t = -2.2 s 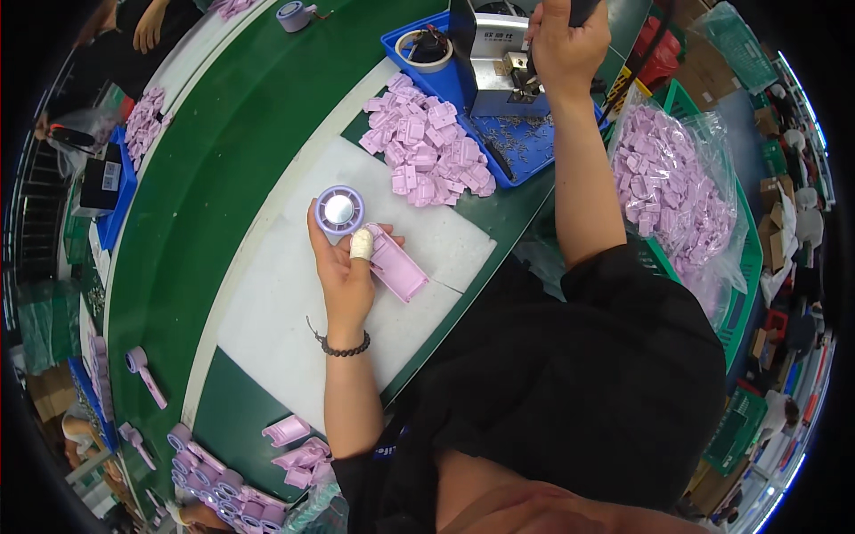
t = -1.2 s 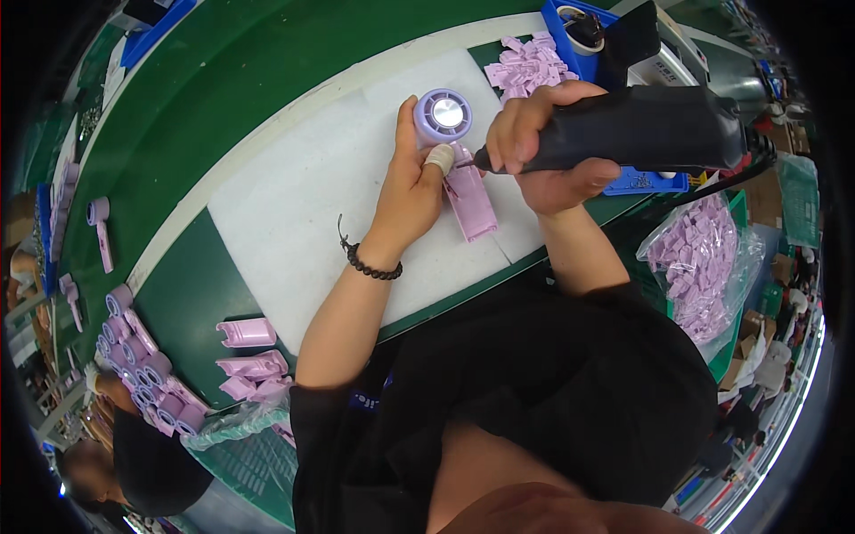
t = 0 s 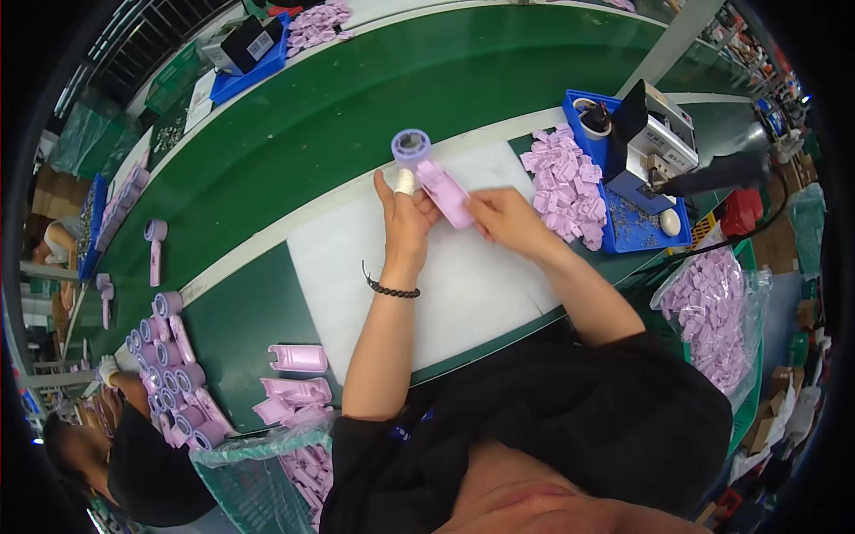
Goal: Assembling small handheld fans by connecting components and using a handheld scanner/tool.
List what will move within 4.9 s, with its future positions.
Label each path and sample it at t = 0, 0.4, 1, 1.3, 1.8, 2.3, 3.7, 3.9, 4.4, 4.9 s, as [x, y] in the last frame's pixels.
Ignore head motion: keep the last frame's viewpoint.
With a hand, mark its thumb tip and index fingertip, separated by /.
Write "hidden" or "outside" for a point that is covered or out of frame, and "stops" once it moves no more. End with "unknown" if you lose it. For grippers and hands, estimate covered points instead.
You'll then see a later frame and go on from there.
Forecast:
purple and pink handheld fan: [430, 178] [345, 85] [331, 109] stops
left hand: [408, 188]/[386, 170] [385, 186]/[372, 167] [426, 198]/[430, 182] [426, 202]/[434, 185] [433, 205]/[441, 188] [435, 206]/[444, 189] [439, 203]/[444, 190] [448, 193]/[454, 181] [450, 212]/[453, 192] [441, 195]/[445, 179]
right hand: [469, 204]/[469, 223] [347, 106]/[349, 87] [406, 223]/[348, 208] [367, 226]/[330, 224] [353, 269]/[327, 277] [327, 301]/[306, 316] [289, 240]/[263, 239] [375, 111]/[324, 79] [547, 141]/[542, 99] [539, 114]/[527, 72]

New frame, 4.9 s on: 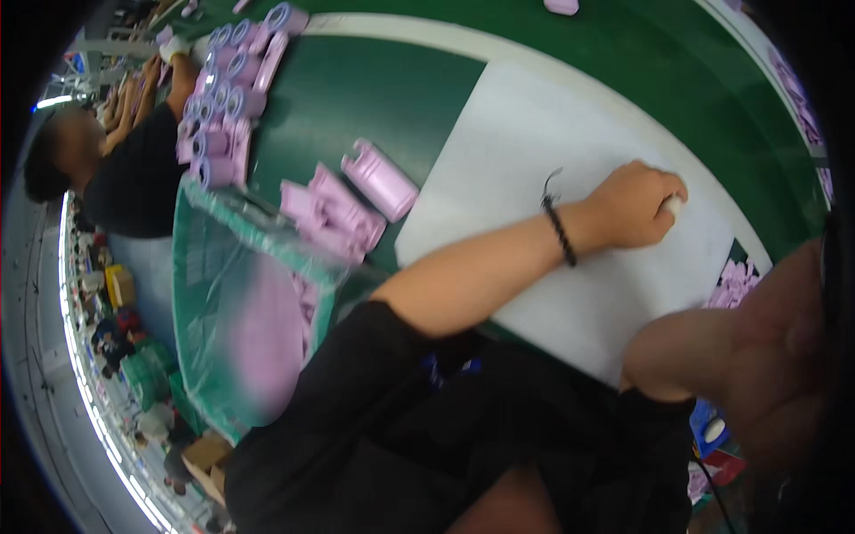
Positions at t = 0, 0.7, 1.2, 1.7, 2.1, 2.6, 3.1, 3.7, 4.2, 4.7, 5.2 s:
pink fan handle cover: [379, 179] [379, 179] [379, 179] [381, 191] [377, 192] [382, 199] stops
right hand: [793, 307]/[821, 282] [533, 202]/[483, 139] [422, 228]/[403, 204] [432, 219]/[423, 199] [431, 220]/[420, 197] [423, 219]/[422, 213] [431, 222]/[430, 222] stops

